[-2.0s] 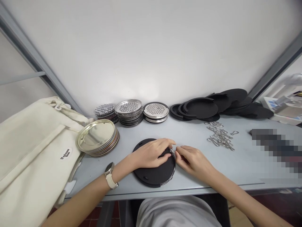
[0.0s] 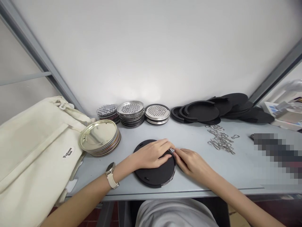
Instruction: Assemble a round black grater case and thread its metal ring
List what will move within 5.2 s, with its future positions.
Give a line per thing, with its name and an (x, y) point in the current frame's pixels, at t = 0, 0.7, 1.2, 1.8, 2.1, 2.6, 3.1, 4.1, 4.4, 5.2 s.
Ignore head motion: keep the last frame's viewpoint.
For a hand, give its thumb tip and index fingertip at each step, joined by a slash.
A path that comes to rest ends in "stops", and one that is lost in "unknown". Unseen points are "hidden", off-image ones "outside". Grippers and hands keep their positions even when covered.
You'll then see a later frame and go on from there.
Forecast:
right hand: (174, 155)/(173, 157) (175, 157)/(178, 163) (177, 158)/(182, 166) (174, 155)/(172, 157) (174, 155)/(174, 160) (175, 156)/(177, 162) stops

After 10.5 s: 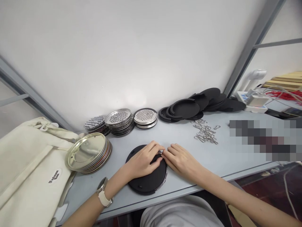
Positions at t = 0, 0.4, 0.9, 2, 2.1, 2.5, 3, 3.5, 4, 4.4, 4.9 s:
left hand: (160, 159)/(166, 152) (159, 158)/(166, 150) (158, 156)/(164, 148) (161, 159)/(165, 149) (162, 157)/(164, 149) (158, 153)/(163, 149) (157, 151)/(159, 153) (157, 151)/(160, 154) (162, 160)/(161, 155) (163, 160)/(164, 155) (163, 160)/(163, 157)
right hand: (165, 156)/(166, 159) (165, 156)/(162, 156) (165, 156)/(158, 155) (166, 159)/(160, 154) (166, 158)/(160, 155) (166, 156)/(163, 158) (168, 157)/(167, 158) (166, 155)/(165, 160) (166, 156)/(167, 163) (165, 156)/(164, 161) (164, 158)/(163, 162)

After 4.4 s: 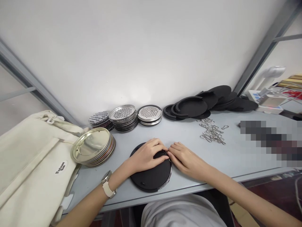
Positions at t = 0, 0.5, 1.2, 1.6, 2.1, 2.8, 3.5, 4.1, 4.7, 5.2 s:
left hand: (167, 158)/(168, 153) (167, 158)/(168, 155) (166, 157)/(168, 153) (167, 157)/(168, 154) (167, 157)/(168, 152) (167, 156)/(168, 155) (165, 154)/(167, 154) (159, 150)/(162, 151) (134, 152)/(140, 151) (137, 155)/(133, 149)
right hand: (170, 154)/(169, 159) (169, 156)/(167, 160) (170, 155)/(169, 160) (170, 156)/(169, 160) (170, 155)/(167, 158) (171, 156)/(172, 160) (170, 157)/(171, 158) (171, 159)/(161, 153) (176, 171)/(162, 150) (172, 183)/(164, 146)

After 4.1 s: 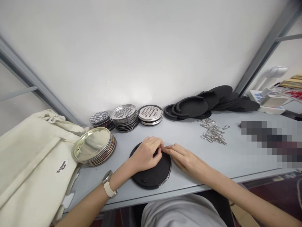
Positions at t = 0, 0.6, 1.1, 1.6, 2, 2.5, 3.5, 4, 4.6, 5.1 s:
round black grater case: (151, 165) (150, 164) (155, 163) (168, 148) (204, 124) (183, 118) (151, 108) stops
gold metal plate: (92, 144) (92, 144) (92, 144) (92, 144) (92, 144) (92, 144) (92, 144) (92, 142) (164, 158) (167, 154)
left hand: (160, 150)/(163, 151) (134, 152)/(141, 151) (138, 154)/(134, 148) (149, 164)/(149, 159) (168, 175)/(170, 183) (168, 181)/(173, 187) (129, 155)/(131, 151) (104, 147)/(103, 147) (168, 176)/(169, 179) (117, 121)/(119, 121)
right hand: (172, 158)/(162, 152) (177, 171)/(163, 150) (173, 182)/(165, 145) (183, 152)/(174, 139) (211, 133)/(229, 138) unknown

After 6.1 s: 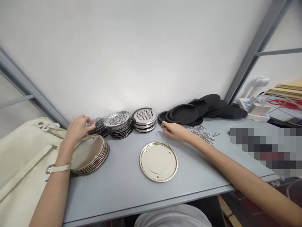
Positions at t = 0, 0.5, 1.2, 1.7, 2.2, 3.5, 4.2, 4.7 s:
perforated silver disc: (95, 123) (127, 131) (162, 162) (162, 162) (160, 162) (158, 161) (158, 162) (158, 164)
left hand: (95, 123)/(92, 124) (125, 142)/(124, 139) (147, 146)/(150, 147) (146, 148)/(149, 147) (147, 148)/(150, 148) (153, 171)/(157, 143) (151, 165)/(156, 142) (145, 150)/(148, 143)
right hand: (165, 130)/(163, 130) (166, 130)/(164, 130) (157, 139)/(162, 142) (155, 154)/(158, 149) (152, 150)/(157, 150) (155, 140)/(158, 148) (162, 145)/(161, 144) (154, 140)/(152, 143)

